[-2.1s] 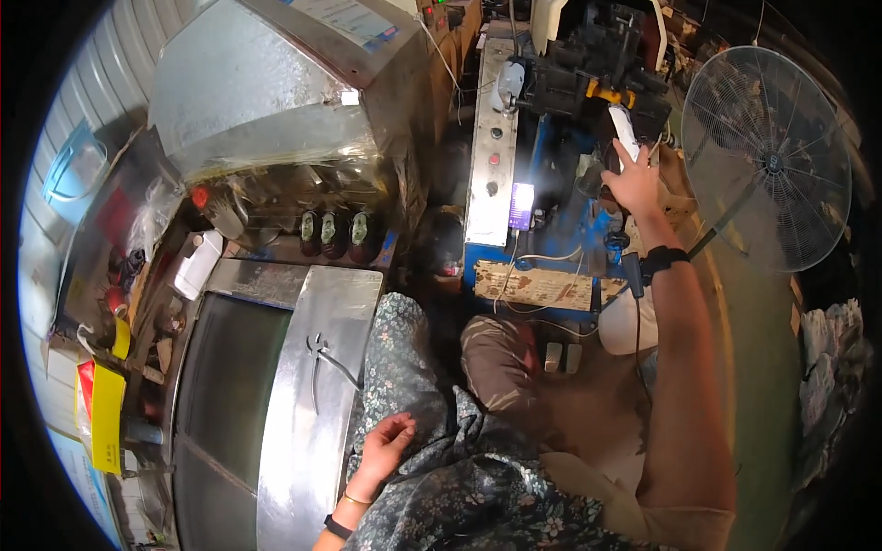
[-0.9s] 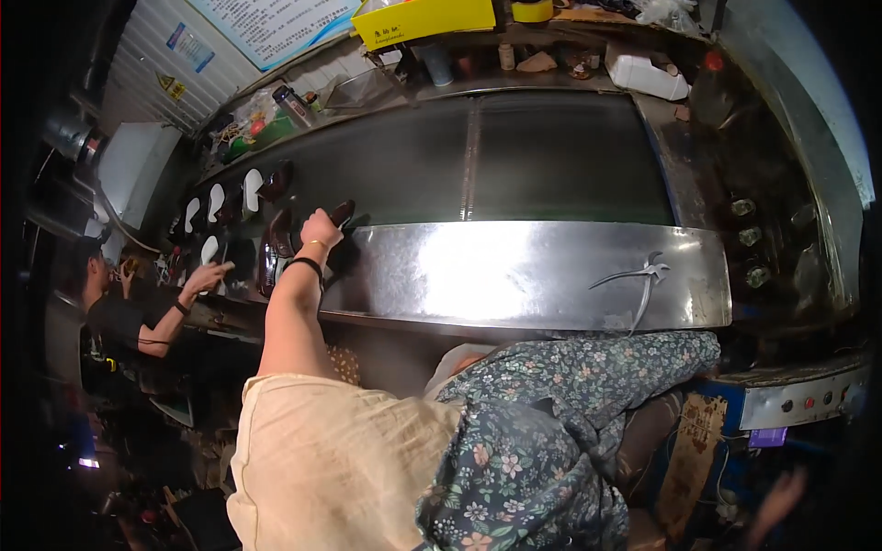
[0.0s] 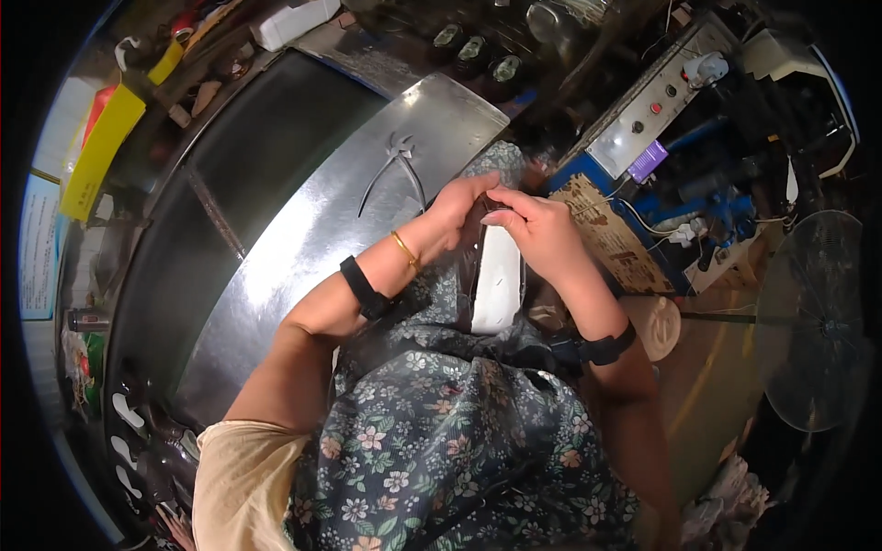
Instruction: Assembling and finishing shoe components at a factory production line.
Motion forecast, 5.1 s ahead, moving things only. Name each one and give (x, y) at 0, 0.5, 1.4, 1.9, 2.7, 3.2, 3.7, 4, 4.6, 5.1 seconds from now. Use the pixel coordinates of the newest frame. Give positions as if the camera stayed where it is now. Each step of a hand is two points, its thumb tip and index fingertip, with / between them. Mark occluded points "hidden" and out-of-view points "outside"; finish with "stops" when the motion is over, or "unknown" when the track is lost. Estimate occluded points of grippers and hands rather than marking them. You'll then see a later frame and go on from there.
dark brown leather shoe with white insole: (788, 186) (788, 186) (788, 186) (788, 186) (788, 186) (788, 186) (750, 192) (643, 144) (462, 273) (425, 44)
dark brown leather shoe with white insole: (493, 269) (490, 245) (488, 249) (452, 250) (443, 252) (415, 219) (311, 211) (311, 211) (311, 211) (345, 180)
left hand: (493, 168)/(504, 196) (488, 201)/(485, 170) (463, 181)/(474, 186) (435, 228)/(422, 220) (445, 166)/(429, 178) (401, 234)/(387, 212) (367, 311)/(374, 289) (461, 203)/(471, 198) (454, 244)/(446, 213) (360, 210)/(328, 180)
right hand: (489, 215)/(494, 194) (513, 245)/(499, 243) (493, 238)/(492, 218) (461, 228)/(485, 209) (455, 153)/(462, 160) (485, 122)/(477, 123) (735, 207)/(752, 193) (621, 202)/(657, 164) (509, 247)/(483, 237) (414, 49)/(423, 42)

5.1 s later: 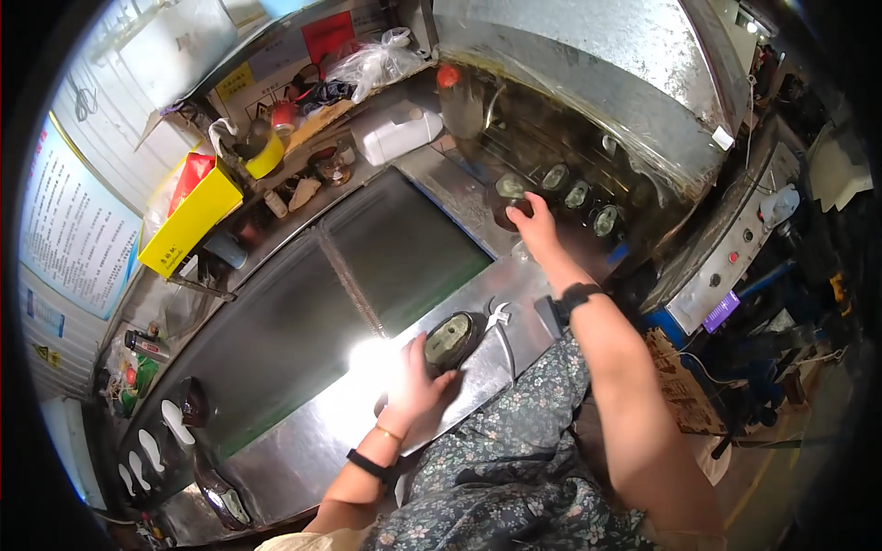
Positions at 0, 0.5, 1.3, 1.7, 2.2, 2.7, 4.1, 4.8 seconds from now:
dark brown leather shoe with white insole: (511, 198) (512, 161) stops
dark brown leather shoe with white insole: (438, 355) (561, 363) (820, 327) (822, 338) (828, 313) hidden (815, 350) (815, 350)
dark brown leather shoe with white insole: (220, 489) (220, 489) (220, 489) (220, 489) (220, 489) (269, 460) (552, 442) (539, 438)
left hand: (447, 374)/(418, 341) (524, 382)/(527, 344) (515, 424)/(519, 415) (521, 434)/(525, 426) (391, 394)/(384, 381) (243, 455)/(230, 466) (571, 364)/(580, 367) (545, 393)/(543, 369)
right hand: (503, 212)/(511, 201) (566, 394)/(577, 335) (805, 347)/(817, 312) (793, 337)/(811, 319) (809, 314)/(818, 295) unknown

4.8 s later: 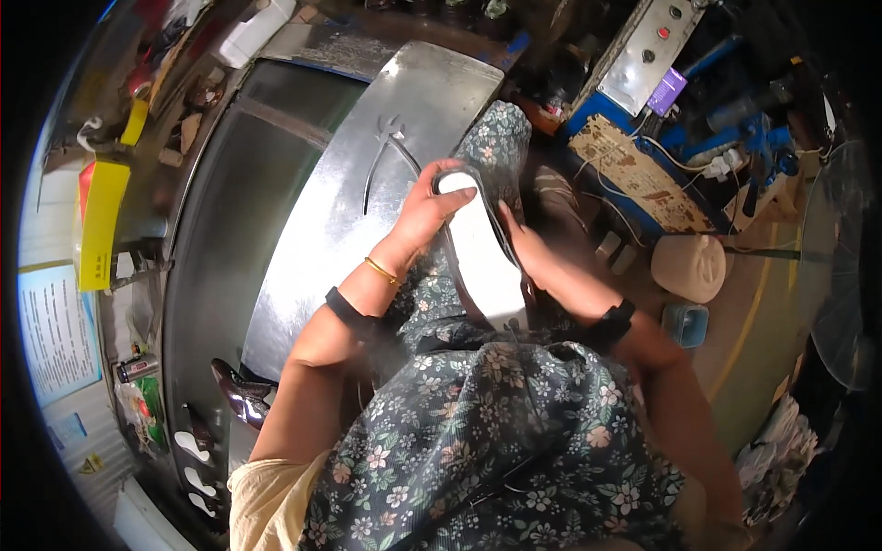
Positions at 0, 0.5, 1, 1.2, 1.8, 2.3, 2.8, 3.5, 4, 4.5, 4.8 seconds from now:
dark brown leather shoe with white insole: (824, 121) (824, 121) (824, 121) (824, 121) (824, 121) (824, 121) (835, 157) (480, 263) (470, 218) (466, 225) (466, 258)
dark brown leather shoe with white insole: (482, 248) (489, 242) (439, 227) (451, 230) (470, 231) (490, 212) (333, 202) (322, 218) stops
left hand: (474, 192)/(466, 167) (477, 181)/(472, 159) (428, 176)/(414, 197) (431, 216)/(419, 214) (447, 144)/(433, 168) (492, 262)/(469, 206) (362, 280)/(352, 243) (457, 152)/(463, 140) (471, 164)/(478, 147) (481, 163)/(487, 145) (480, 178)/(481, 151)
right hand: (506, 201)/(481, 223) (492, 226)/(491, 201) (445, 209)/(475, 171) (458, 221)/(480, 179) (460, 127)/(468, 131) (491, 93)/(469, 109) (794, 151)/(814, 145) (519, 188)/(516, 158) (471, 162)/(457, 147) (494, 158)/(473, 144) (492, 156)/(471, 147)

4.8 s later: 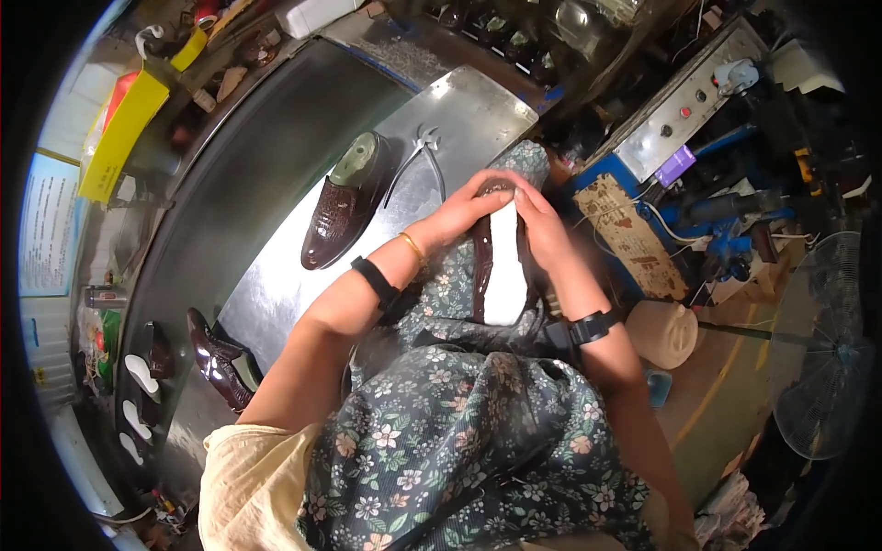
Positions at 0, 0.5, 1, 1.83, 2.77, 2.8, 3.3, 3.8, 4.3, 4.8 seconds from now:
dark brown leather shoe with white insole: (503, 255) (431, 293) (436, 280) (475, 297) (446, 249) (443, 245) (494, 75) (458, 26) stops
dark brown leather shoe with white insole: (345, 201) (345, 201) (345, 201) (345, 201) (345, 201) (345, 201) (345, 201) (360, 203) (773, 192) (804, 219)
metal lasting pliers: (420, 157) (422, 148) (431, 150) (483, 271) (447, 138) stops
left hand: (507, 203)/(512, 181) (407, 332)/(377, 272) (421, 325)/(398, 270) (459, 329)/(444, 279) (375, 283)/(380, 266) (369, 278)/(381, 263) (417, 198)/(399, 158) (358, 189)/(347, 183) (481, 274)/(485, 235) (465, 294)/(468, 270)
right hand: (521, 188)/(504, 175) (390, 168)/(427, 153) (426, 160)/(436, 145) (512, 307)/(520, 324) (459, 140)/(465, 136) (465, 133)/(464, 130) (495, 53)/(492, 55) (425, 148)/(435, 120) (744, 228)/(777, 202) (783, 223)/(798, 202)

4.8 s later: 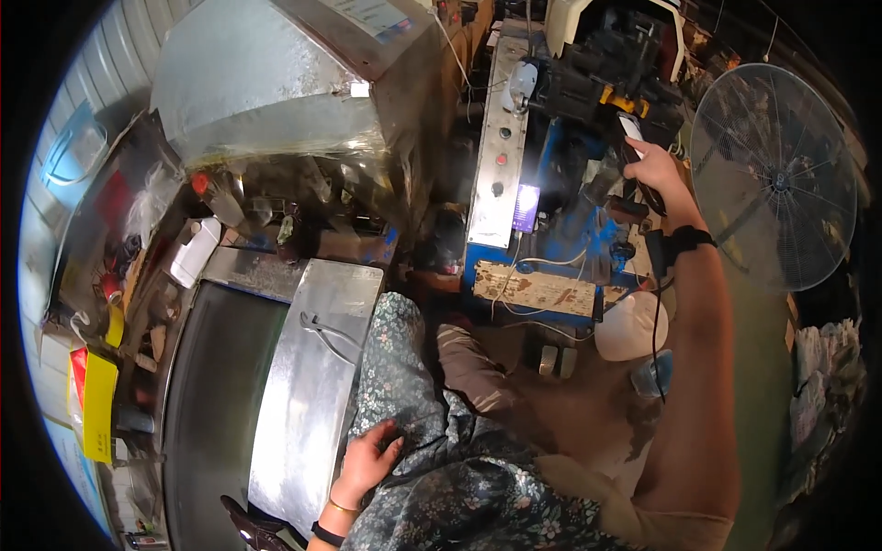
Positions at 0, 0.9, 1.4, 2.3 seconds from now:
dark brown leather shoe with white insole: (635, 152) (620, 147) (609, 144) (609, 144)
dark brown leather shoe with white insole: (255, 526) (255, 526) (252, 519) (393, 404)
left hand: (401, 443)/(394, 424) (301, 474)/(283, 468) (253, 491)/(233, 476) (374, 334)/(393, 331)
right hand: (628, 170)/(630, 136) (487, 128)/(491, 81) unknown

